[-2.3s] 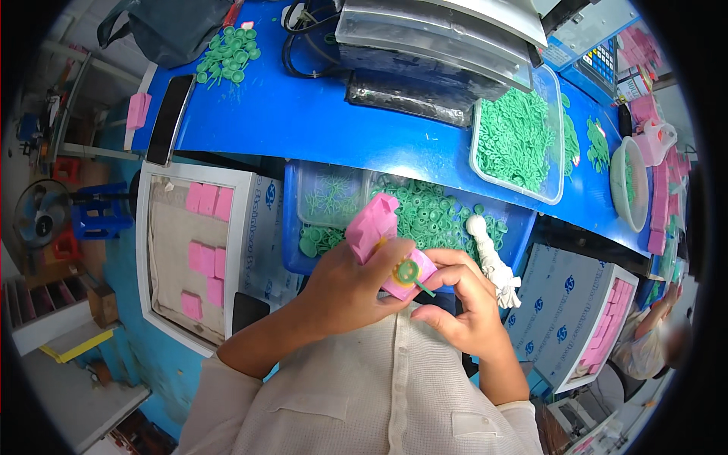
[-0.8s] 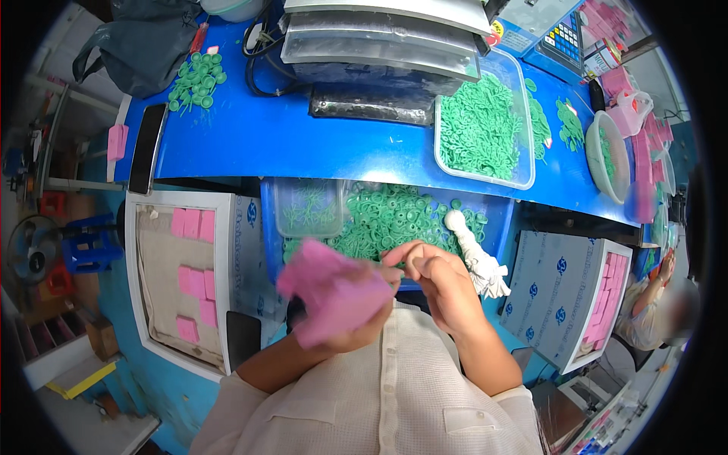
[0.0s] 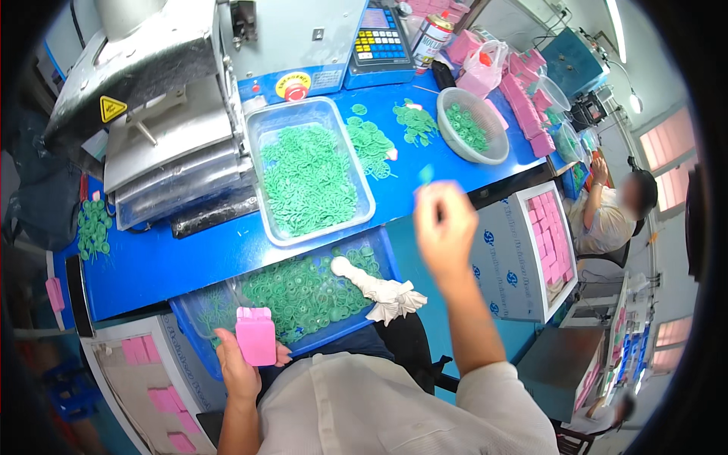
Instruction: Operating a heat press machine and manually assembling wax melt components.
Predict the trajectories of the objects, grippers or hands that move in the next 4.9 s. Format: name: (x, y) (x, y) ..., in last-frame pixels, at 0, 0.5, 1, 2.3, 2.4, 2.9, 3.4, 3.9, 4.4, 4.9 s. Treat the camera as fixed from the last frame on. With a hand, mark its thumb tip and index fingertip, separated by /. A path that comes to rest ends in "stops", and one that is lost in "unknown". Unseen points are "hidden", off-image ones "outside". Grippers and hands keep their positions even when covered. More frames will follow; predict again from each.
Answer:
pink silicone mold: (256, 337) (249, 321) (237, 318) (237, 355) (236, 359) (234, 329) (249, 343) (251, 354) (284, 337) (360, 297)
white cloth powder pouch: (378, 290) (371, 283) (407, 290) (359, 275) (368, 278) (331, 333) (352, 296) (371, 296) stops
clear plastic plate: (182, 196) (182, 196) (182, 196) (182, 196) (182, 196) (182, 196) (182, 196) (182, 196) (182, 196) (202, 253)
left hand: (218, 327)/(269, 332) (257, 344)/(253, 313) (275, 350)/(223, 279) (270, 378)/(234, 304) (271, 379)/(242, 317) (266, 364)/(249, 308) (278, 362)/(234, 303) (272, 356)/(256, 335) (129, 260)/(185, 240) (172, 349)/(200, 347)
right hand: (419, 196)/(426, 210) (355, 299)/(363, 278) (368, 345)/(373, 293) (374, 298)/(359, 269) (381, 299)/(367, 273) (354, 346)/(335, 322) (320, 333)/(311, 288) (281, 357)/(267, 329) (285, 369)/(285, 293) (346, 339)/(364, 257)

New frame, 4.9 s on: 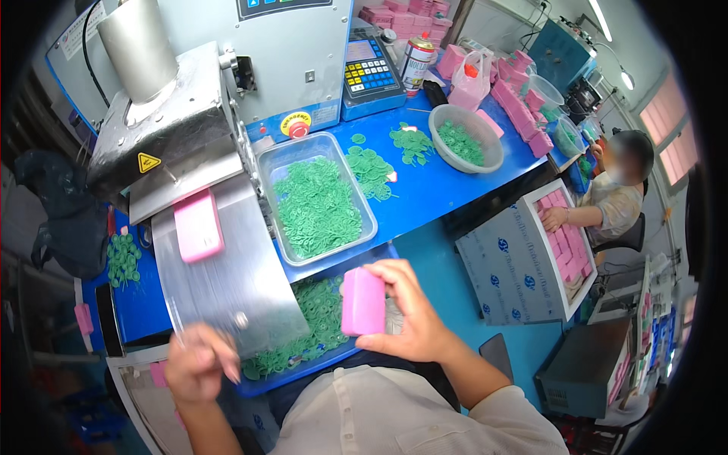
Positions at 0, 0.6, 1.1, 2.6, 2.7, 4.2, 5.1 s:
pink silicone mold: (363, 303) (258, 321) (267, 368) (187, 174) (187, 174) hidden hidden
pink silicone mold: (198, 225) (217, 283) (217, 283) (228, 280) (237, 275) (181, 417) (165, 412)
pink silicone mold: (203, 416) (203, 416) (203, 416) (203, 416) (203, 416) (203, 416) (187, 402)
clear plastic plate: (225, 273) (282, 346) (316, 368) (195, 213) (203, 206) (235, 198) (212, 217)
left hand: (200, 356)/(225, 356) (278, 402)/(295, 395) (313, 419)/(319, 398) (247, 279)/(217, 277) (254, 274)/(224, 271) (217, 426)/(195, 405) (199, 407)/(177, 397)
right hand: (356, 344)/(366, 269) (279, 349)/(251, 284) (308, 389)/(288, 355) (252, 235)/(227, 210) (259, 225)/(234, 205) (309, 170)/(295, 159) (291, 223)/(278, 206)

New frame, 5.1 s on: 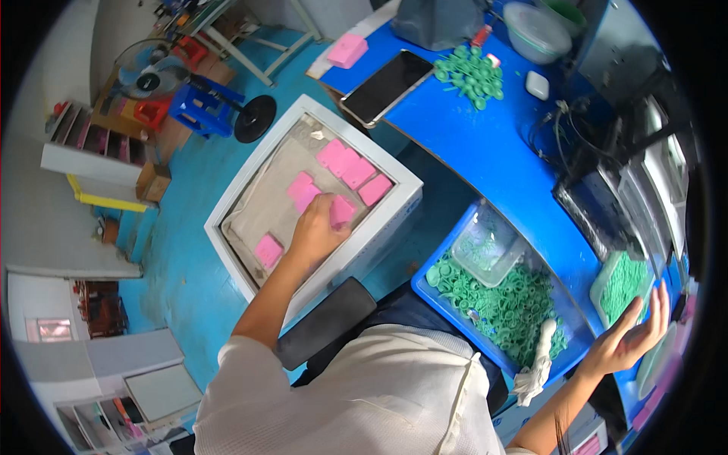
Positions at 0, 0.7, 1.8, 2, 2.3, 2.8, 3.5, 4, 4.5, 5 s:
pink silicone mold: (340, 210) (525, 338) (532, 324) (527, 318) (527, 314) (522, 314) (516, 274) (496, 339) (519, 282) (525, 280)
green wax leaf with stem: hidden hidden (533, 339) (526, 336) (528, 336) (526, 333) (522, 326) (524, 327) (525, 327) (536, 337)
left hand: (346, 228)/(341, 199) (519, 358)/(517, 334) (517, 370)/(559, 321) (512, 367)/(540, 318) (510, 361)/(535, 316) (508, 328)/(543, 309) (521, 335)/(530, 276) (516, 349)/(538, 335) (523, 335)/(531, 282) (532, 341)/(540, 280)
right hand: (642, 301)/(653, 287) (518, 371)/(527, 355) (539, 351)/(550, 343) (523, 364)/(533, 354) (525, 359)/(544, 354) (522, 352)/(533, 347) (523, 352)/(534, 347) (531, 342)/(535, 341) (526, 346)/(533, 342) (539, 352)/(552, 347)

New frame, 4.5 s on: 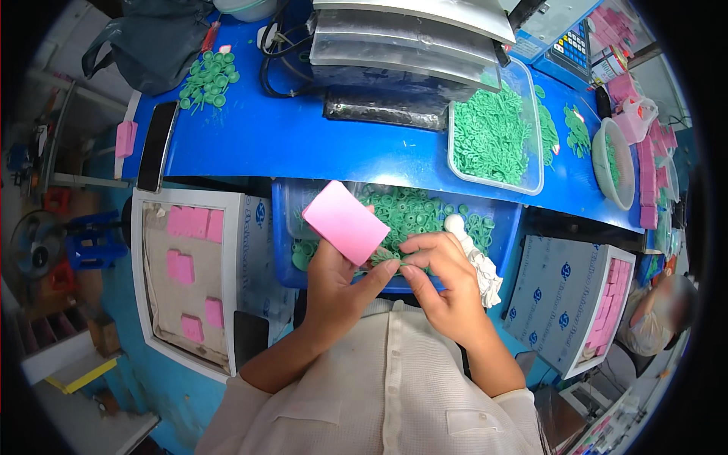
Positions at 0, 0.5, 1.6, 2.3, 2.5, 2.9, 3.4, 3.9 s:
pink silicone mold: (346, 222) (335, 220) (352, 260) (321, 232) (326, 229) (333, 231) (340, 232) (346, 242)
white cloth powder pouch: (475, 259) (475, 259) (475, 259) (468, 255) (499, 276) (422, 282) (499, 266) (460, 251)
green wax leaf with stem: (387, 257) (401, 260) hidden hidden hidden hidden hidden hidden
left hand: (391, 266)/(362, 212) (385, 273)/(360, 205) (335, 230)/(362, 246) (267, 198)/(338, 214) (274, 198)/(343, 210) (271, 204)/(349, 213) (290, 192)/(356, 213) (312, 194)/(364, 228)
right hand: (405, 272)/(409, 264) (423, 270)/(427, 259) (375, 296)/(368, 287) (470, 275)/(481, 251) (456, 303)/(479, 270) (411, 314)/(423, 270) (441, 311)/(468, 263) (473, 273)/(480, 246)

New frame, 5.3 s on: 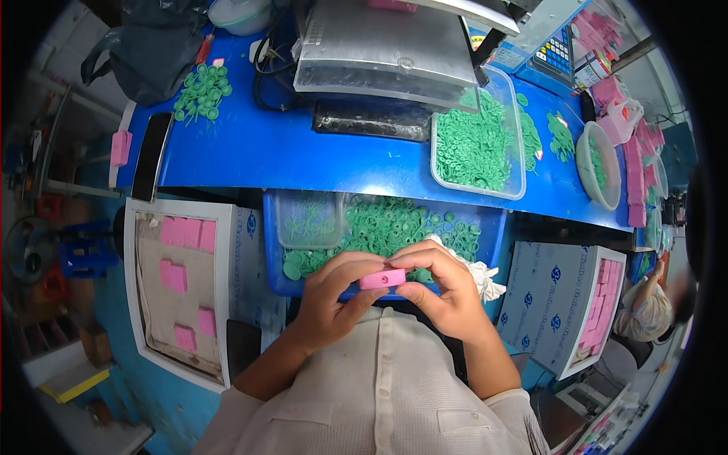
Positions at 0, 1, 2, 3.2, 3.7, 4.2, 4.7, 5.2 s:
pink silicone mold: (392, 5) (392, 5) (392, 5) (392, 5) (392, 5) (239, 184) (195, 275) (204, 273)
pink silicone mold: (382, 279) (457, 287) (389, 267) (406, 109) (388, 27) hidden hidden hidden
clear plastic plate: (387, 68) hidden (374, 280) (391, 194) (380, 82) (403, 62) (408, 67) (403, 68)
left hand: (385, 290)/(381, 270) (296, 88)/(331, 108) (344, 349)/(356, 339) (322, 312)/(358, 301) (350, 173)/(334, 168) (369, 186)/(343, 161) (213, 279)/(195, 261) (195, 278)/(175, 275)
right hand: (393, 295)/(395, 267) (429, 317)/(473, 249) (377, 307)/(409, 230) (419, 355)/(449, 261) (432, 155)/(439, 96) (469, 102)/(452, 80) (481, 104)/(465, 78) (477, 93)/(465, 72)

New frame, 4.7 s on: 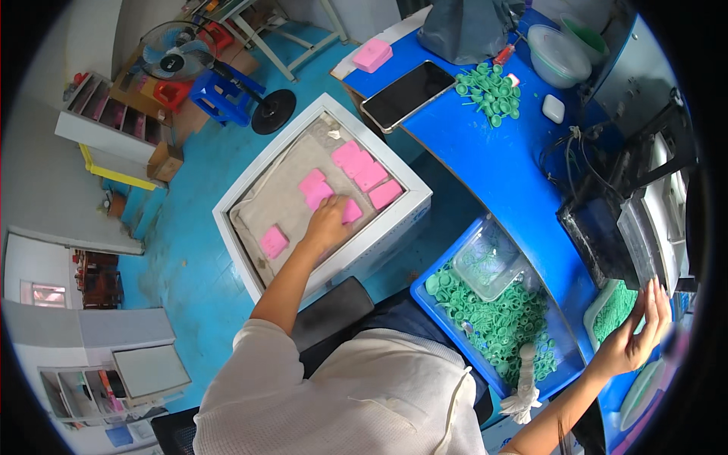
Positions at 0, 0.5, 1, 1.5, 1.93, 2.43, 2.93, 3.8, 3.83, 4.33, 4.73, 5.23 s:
pink silicone mold: (320, 196) (320, 196) (327, 202) (527, 344) (544, 371) (537, 353) (525, 345) (511, 305) (511, 293) (518, 308) (496, 352) (516, 305)
green wax ring with stem: hidden hidden hidden hidden (528, 366) (520, 355) (504, 351) (516, 356) (515, 354) (511, 351) (504, 369) hidden
left hand: (350, 223)/(348, 196) (328, 205)/(314, 188) (332, 215)/(319, 196) (494, 364)/(501, 331) (510, 380)/(511, 366) (498, 392)/(548, 348) (489, 387)/(520, 345) (498, 347)/(513, 307) (497, 342)/(510, 302) (511, 360)/(525, 300) (505, 371)/(518, 364) (505, 346)/(514, 301)
right hand: (645, 302)/(653, 283) (648, 294)/(655, 278) (638, 299)/(646, 283) (499, 357)/(515, 350) (553, 377)/(540, 371) (525, 370)/(552, 354) (500, 383)/(517, 369) (515, 370)/(524, 369) (515, 370)/(524, 369) (508, 370)/(517, 369) (514, 359)/(506, 364) (498, 358)/(506, 357)

